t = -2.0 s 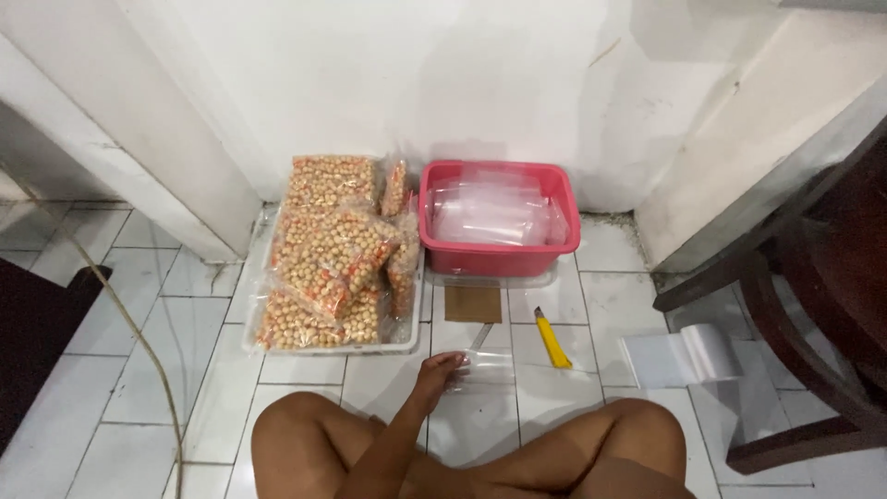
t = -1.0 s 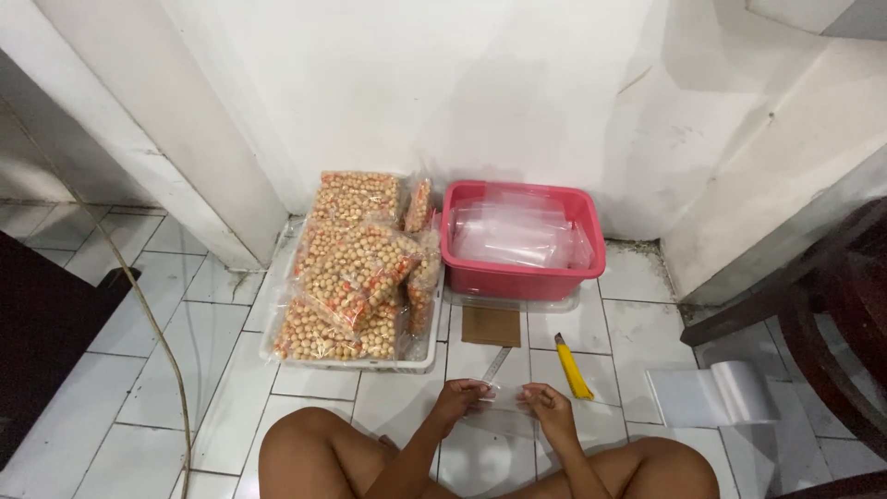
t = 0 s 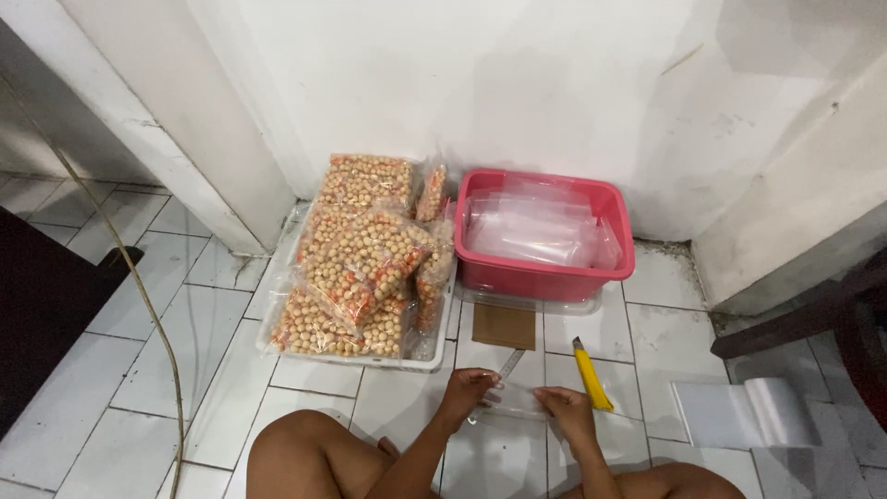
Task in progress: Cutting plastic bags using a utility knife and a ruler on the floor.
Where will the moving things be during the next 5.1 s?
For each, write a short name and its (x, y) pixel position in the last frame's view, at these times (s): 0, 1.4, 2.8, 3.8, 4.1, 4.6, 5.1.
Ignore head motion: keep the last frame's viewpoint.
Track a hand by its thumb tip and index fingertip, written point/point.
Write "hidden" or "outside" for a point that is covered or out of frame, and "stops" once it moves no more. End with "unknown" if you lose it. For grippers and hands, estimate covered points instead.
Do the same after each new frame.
clear plastic bag: (516, 401) (510, 397) (516, 387) (543, 335) (560, 271) (540, 215) hidden
left hand: (498, 376)/(500, 379) (501, 391)/(490, 366) (496, 375)/(495, 377) (504, 409)/(484, 361) (506, 411)/(484, 358) (505, 407)/(485, 357) (498, 392)/(487, 362)
right hand: (537, 392)/(536, 389) (525, 399)/(531, 384) (536, 389)/(537, 386) (578, 351)/(580, 349) (590, 255)/(596, 251) (566, 216)/(569, 212) (619, 365)/(619, 353)

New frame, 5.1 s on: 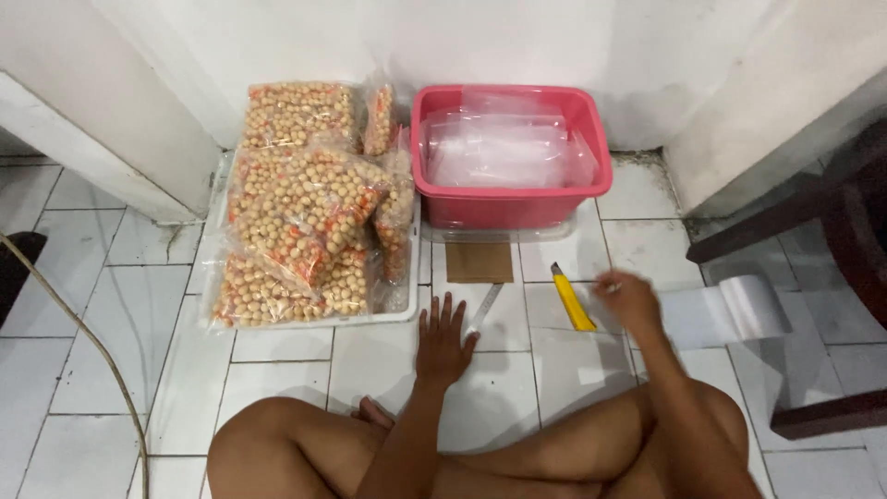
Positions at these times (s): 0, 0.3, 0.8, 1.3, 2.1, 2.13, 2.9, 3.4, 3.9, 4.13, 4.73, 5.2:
yellow utility knife: (571, 299) (562, 294) (545, 297) (548, 295) (570, 289) (569, 290) (542, 293) stops
metal ruler: (482, 313) (482, 313) (482, 313) (468, 308) (462, 313) (462, 313) (455, 320) (488, 330) (526, 310) (536, 307) (510, 345) (507, 344)
left hand: (478, 331)/(463, 302) (477, 334)/(462, 303) (475, 334)/(461, 302) (444, 329)/(438, 317) (436, 338)/(431, 335) (436, 338)/(431, 335) (449, 343)/(443, 344) (497, 343)/(487, 337) (498, 343)/(502, 325) (514, 361)/(499, 326) (506, 379)/(481, 323) (502, 362)/(480, 323)
right hand: (598, 285)/(597, 273) (554, 322)/(569, 300) (540, 318)/(552, 312) (544, 309)/(553, 310) (572, 312)/(583, 305) (571, 312)/(582, 306) (548, 314)/(558, 305) (543, 312)/(554, 300) (507, 326)/(508, 322) (523, 320)/(523, 322) (511, 352)/(514, 316) (509, 361)/(504, 326)

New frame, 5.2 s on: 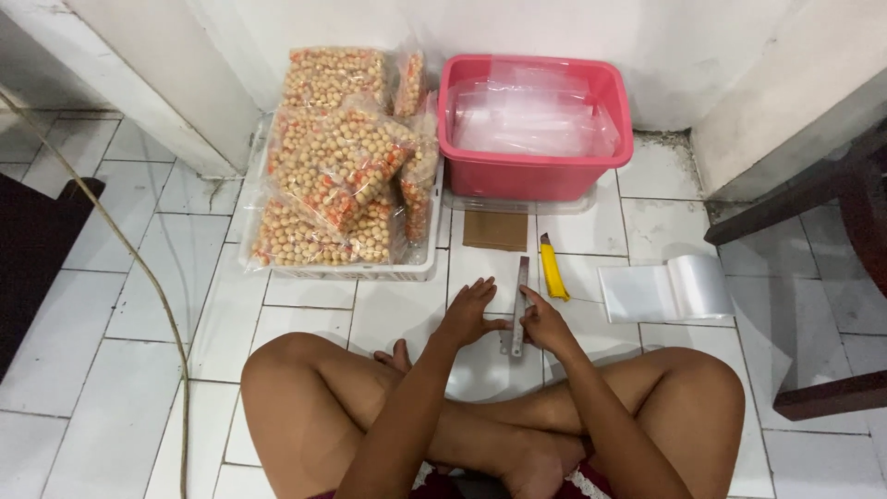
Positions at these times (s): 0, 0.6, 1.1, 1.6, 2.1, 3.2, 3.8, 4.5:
yellow utility knife: (552, 268) (552, 268) (552, 268) (552, 268) (552, 268) (546, 270) (535, 272) (543, 300)
left hand: (514, 324)/(495, 288) (507, 325)/(494, 292) (503, 325)/(495, 292) (501, 323)/(495, 293) (500, 317)/(493, 290) (529, 316)/(524, 267) (531, 331)/(525, 267) (527, 329)/(524, 267)
right hand: (520, 324)/(518, 292) (515, 313)/(519, 289) (514, 312)/(520, 287) (515, 305)/(520, 279) (518, 307)/(522, 279) (548, 281)/(552, 257) (535, 287)/(538, 260) (545, 311)/(547, 285)

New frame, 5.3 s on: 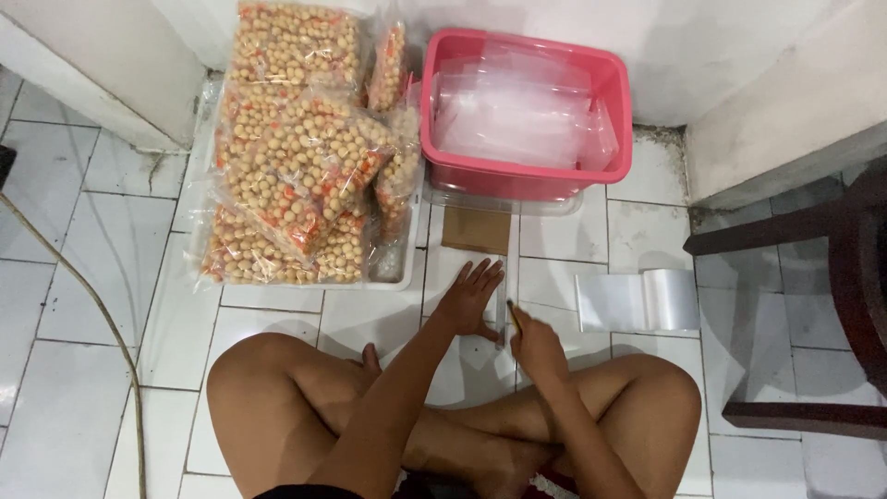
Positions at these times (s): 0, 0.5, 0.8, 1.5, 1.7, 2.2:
yellow utility knife: (517, 322) (535, 303) (549, 288) (563, 289) (560, 287) (553, 288)
clear plastic piece: hidden hidden hidden (462, 295) (460, 291) (476, 267)
left hand: (503, 343)/(503, 274) (503, 346)/(502, 274) (503, 348)/(503, 274) (466, 288)/(440, 259) (465, 290)/(440, 265) (467, 280)/(470, 261)
right hand: (515, 335)/(515, 309) (536, 322)/(538, 291) (536, 302)/(549, 279) (548, 283)/(573, 274) (544, 302)/(561, 279) (529, 301)/(543, 270)

